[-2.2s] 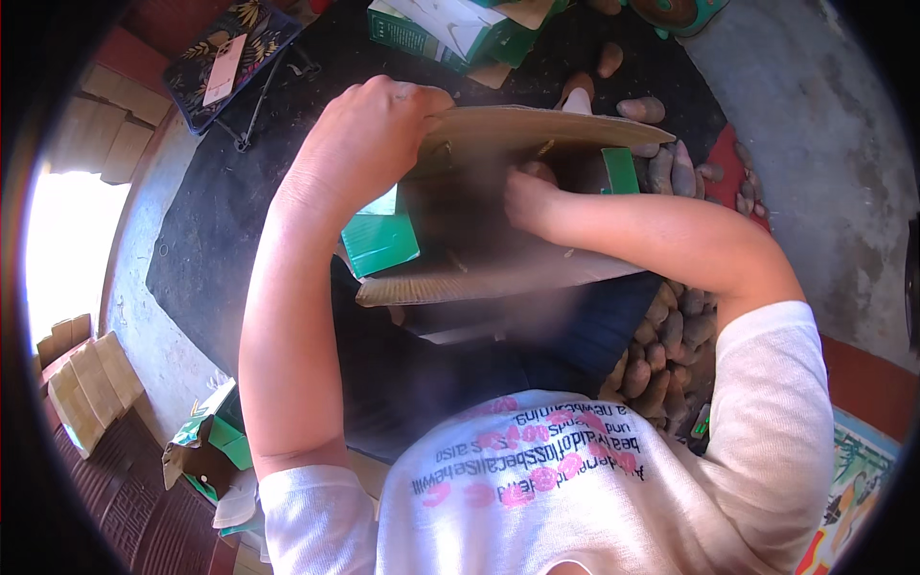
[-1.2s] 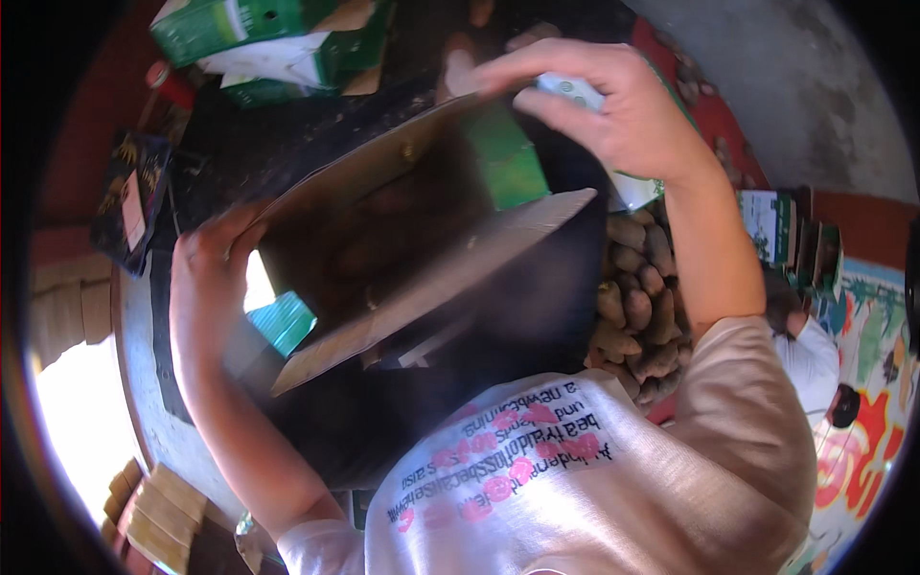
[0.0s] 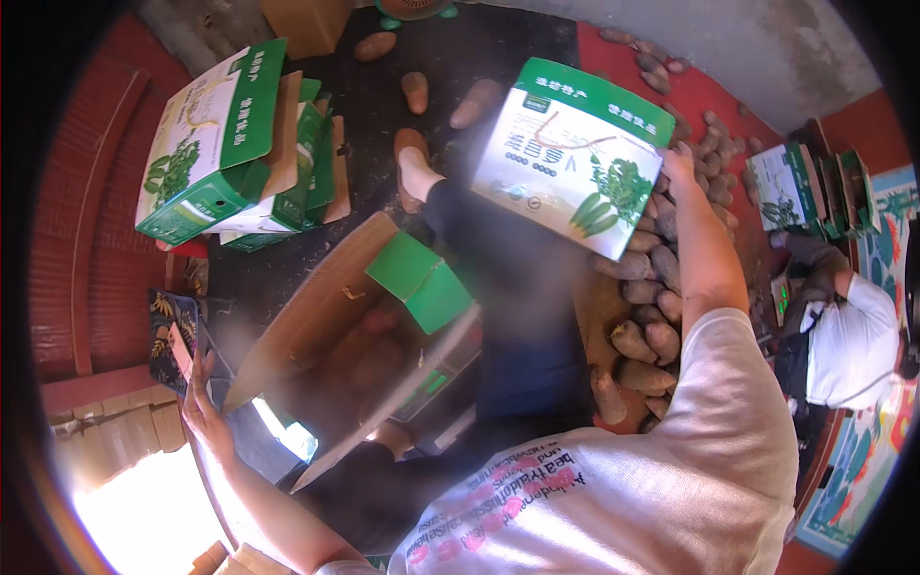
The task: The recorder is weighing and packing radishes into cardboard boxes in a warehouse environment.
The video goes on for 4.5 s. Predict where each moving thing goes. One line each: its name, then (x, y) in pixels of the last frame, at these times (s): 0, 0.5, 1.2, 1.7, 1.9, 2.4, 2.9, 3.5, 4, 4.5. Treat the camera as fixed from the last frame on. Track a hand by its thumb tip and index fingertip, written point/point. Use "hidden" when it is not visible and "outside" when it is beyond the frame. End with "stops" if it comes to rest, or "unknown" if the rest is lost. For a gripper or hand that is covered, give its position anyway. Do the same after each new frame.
open green cardboard box: (352, 352) (354, 357) (338, 363) (319, 388) (308, 399) (293, 411) (289, 415) (287, 418) (305, 405) (352, 365)
green and white radish box: (572, 155) (563, 161) (559, 168) (522, 24) outside (169, 117) (140, 164) (140, 163) (161, 168) (161, 168)
left hand: (190, 382)/(195, 353) (201, 385)/(197, 363) (198, 375)/(202, 353) (224, 379)/(224, 361) (224, 387)/(222, 368) (232, 395)/(224, 372) (238, 395)/(228, 373) (237, 398)/(224, 373) (238, 396)/(227, 371) (214, 386)/(220, 362)
right hand: (650, 146)/(669, 138) (646, 127)/(658, 113) (640, 153)/(632, 144) outside unknown

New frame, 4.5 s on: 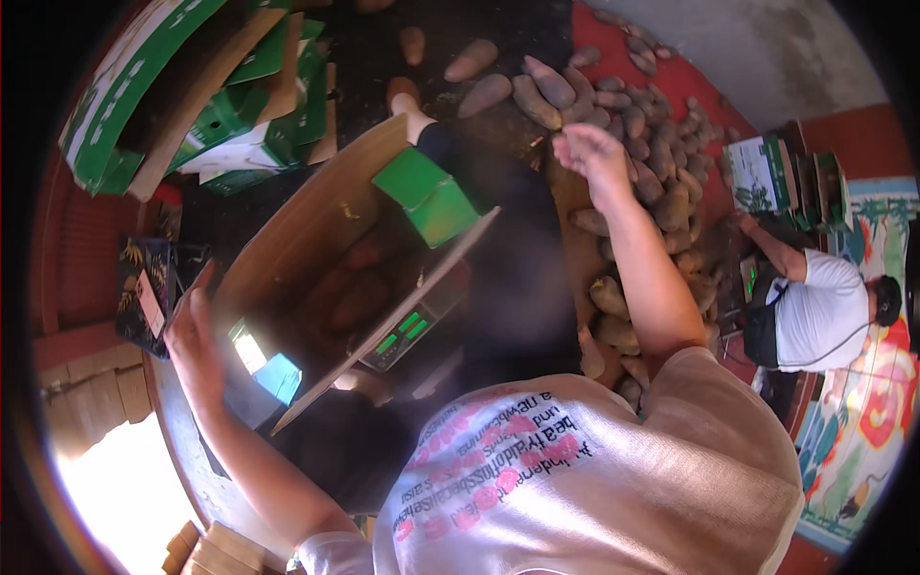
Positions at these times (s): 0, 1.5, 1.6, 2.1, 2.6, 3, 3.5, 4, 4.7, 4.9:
open green cardboard box: (352, 273) (357, 274) (354, 276) (359, 256) (320, 293) (305, 317) (322, 315) (362, 279) (344, 281) (331, 291)
green and white radish box: hidden hidden hidden hidden hidden hidden (564, 160) (564, 160) (569, 157) (559, 142)
sweet potato: hidden hidden hidden hidden (511, 79) (362, 274) hidden hidden hidden hidden
left hand: (196, 292)/(204, 270) (162, 284)/(159, 259) (165, 279)/(162, 254) (185, 269)/(186, 244) (223, 276)/(219, 255) (230, 292)/(227, 280) (232, 297)/(230, 288) (231, 290)/(226, 281) (232, 294)/(227, 288) (236, 299)/(231, 294)
right hand: (566, 134)/(559, 131) (522, 220)/(523, 202) (524, 220)/(525, 202) (551, 211)/(558, 213) (560, 89)/(534, 45) (383, 284)/(371, 249) (331, 250)/(300, 238) (638, 136)/(640, 119) (632, 198)/(629, 192) (638, 167)/(637, 161)

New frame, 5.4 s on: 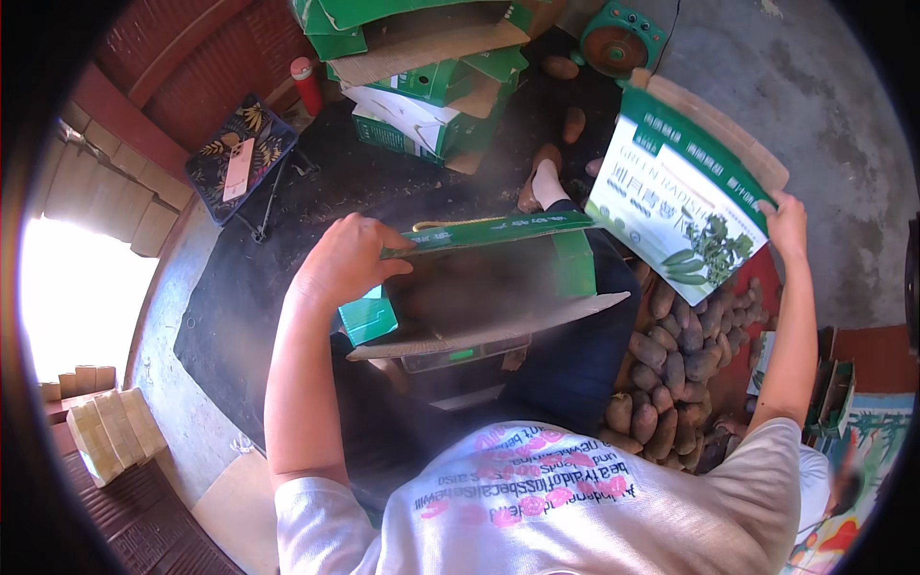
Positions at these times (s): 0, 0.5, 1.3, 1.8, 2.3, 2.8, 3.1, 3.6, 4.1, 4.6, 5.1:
open green cardboard box: (482, 287) (466, 283) (455, 283) (454, 282) (465, 282) (496, 279) (485, 278) (484, 265) (462, 280) (483, 271) (441, 282)
green and white radish box: (683, 194) (748, 3) outside outside outside stops
sweet potato: hidden hidden hidden hidden hidden hidden hidden hidden hidden (708, 254) (473, 261)
left hand: (402, 269)/(404, 245) (404, 260)/(404, 242) (406, 261)/(407, 241) (402, 258)/(405, 242) (418, 258)/(402, 229) (382, 227)/(396, 195) (382, 197)/(381, 184) (396, 175)/(390, 173) (345, 214)/(340, 206) (400, 215)/(391, 195) (375, 216)/(371, 206)

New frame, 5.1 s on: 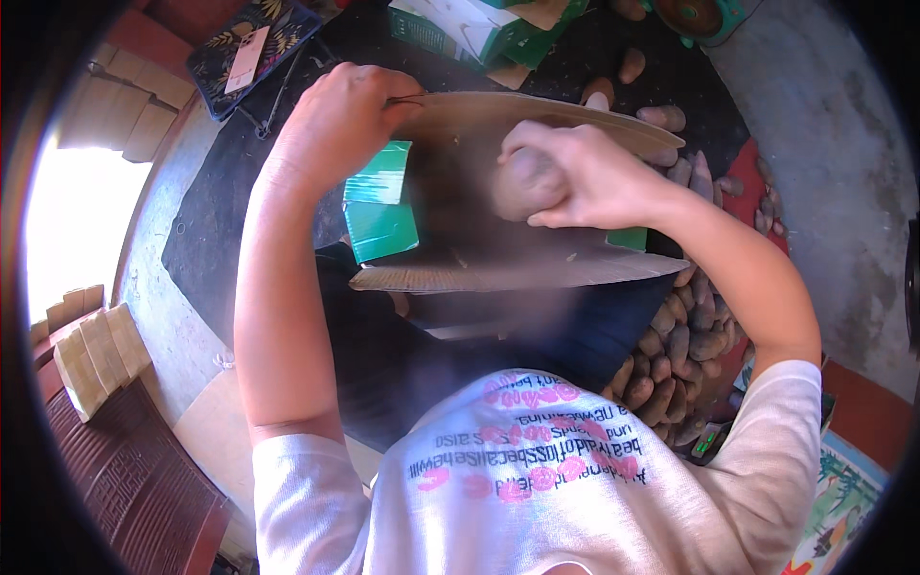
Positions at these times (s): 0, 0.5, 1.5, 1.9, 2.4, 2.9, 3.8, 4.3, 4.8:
open green cardboard box: (482, 201) (462, 215) (511, 199) (511, 186) (524, 193) (532, 201) (536, 193) (550, 193) (554, 192)
green and white radish box: hidden hidden (730, 255) (730, 255) (720, 226) (736, 224) (805, 192) (725, 74) (619, 63)
left hand: (408, 104)/(405, 93) (394, 122)/(398, 108) (404, 69)/(406, 62) (418, 65)/(411, 70) (427, 66)/(415, 73) (437, 73)/(423, 85) (436, 66)/(428, 69) (437, 81)/(431, 87) (443, 83)/(435, 91)
right hand: (542, 213)/(514, 152) (495, 189)/(461, 172) (572, 377)/(574, 368) (677, 317)/(665, 315) (686, 299)/(667, 277) (701, 279)/(702, 283) (808, 231)/(803, 231) (712, 94)/(760, 139) (609, 105)/(647, 108)

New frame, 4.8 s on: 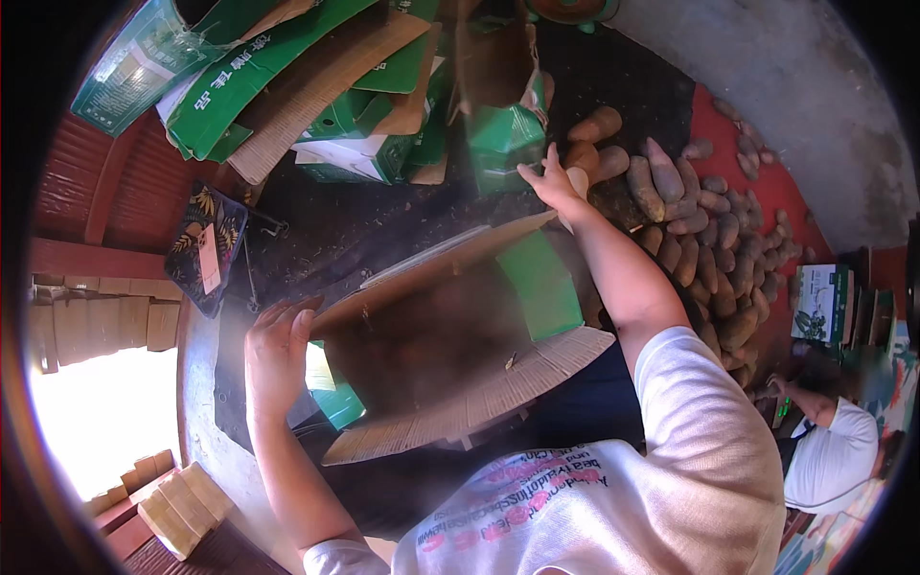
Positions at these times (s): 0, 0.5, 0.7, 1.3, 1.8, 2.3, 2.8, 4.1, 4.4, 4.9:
open green cardboard box: (446, 338) (452, 332) (455, 331) (444, 331) (446, 328) (447, 331) (439, 331) (460, 330) (443, 352) (401, 371)
sweet potato: hidden hidden hidden hidden hidden hidden hidden hidden (704, 322) (562, 283)
left hand: (306, 309)/(313, 305) (305, 318)/(311, 311) (302, 317)/(310, 309) (293, 313)/(296, 304) (286, 316)/(292, 306) (294, 312)/(296, 302) (286, 311)/(287, 297) (304, 312)/(312, 300) (310, 307)/(317, 292) (324, 321)/(319, 302)
right hand: (516, 167)/(559, 142) (611, 202)/(609, 182) (643, 254)/(643, 237) (596, 337)/(606, 316) (602, 368)/(621, 345) (617, 378)/(650, 353) (613, 310)/(628, 290) (636, 318)/(640, 303) (692, 346)/(712, 314) (590, 361)/(550, 269)

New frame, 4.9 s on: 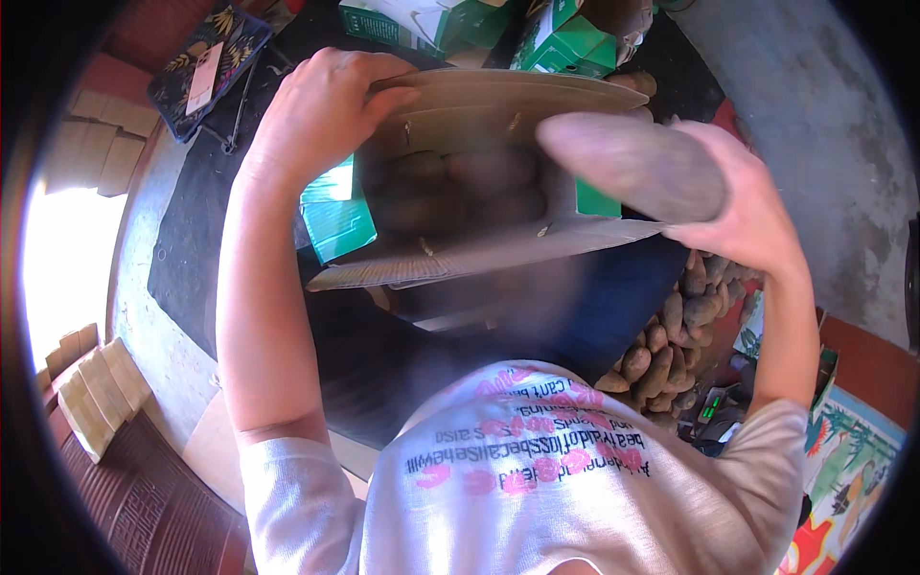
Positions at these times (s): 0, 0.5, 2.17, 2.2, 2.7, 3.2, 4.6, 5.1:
open green cardboard box: (467, 180) (458, 184) (493, 180) (487, 184) (510, 187) (461, 192) (479, 198) (478, 200)
sweet potato: (635, 165) (496, 172) (502, 192) (502, 192) (502, 192) hidden hidden hidden
sweet potato: hidden hidden hidden hidden (735, 285) (563, 169) hidden hidden
left hand: (403, 86)/(398, 71) (389, 92)/(398, 77) (334, 34)/(336, 33) (335, 30)/(338, 32) (390, 44)/(390, 43) (392, 111)/(380, 91) (351, 39)/(360, 29) (353, 50)/(360, 36)
right hand: (681, 223)/(679, 125) (535, 196)/(530, 156) (593, 329)/(620, 313) (596, 329)/(621, 313) (732, 304)/(752, 292) (607, 217)/(590, 123) (648, 324)/(654, 310) (674, 293)/(686, 281)

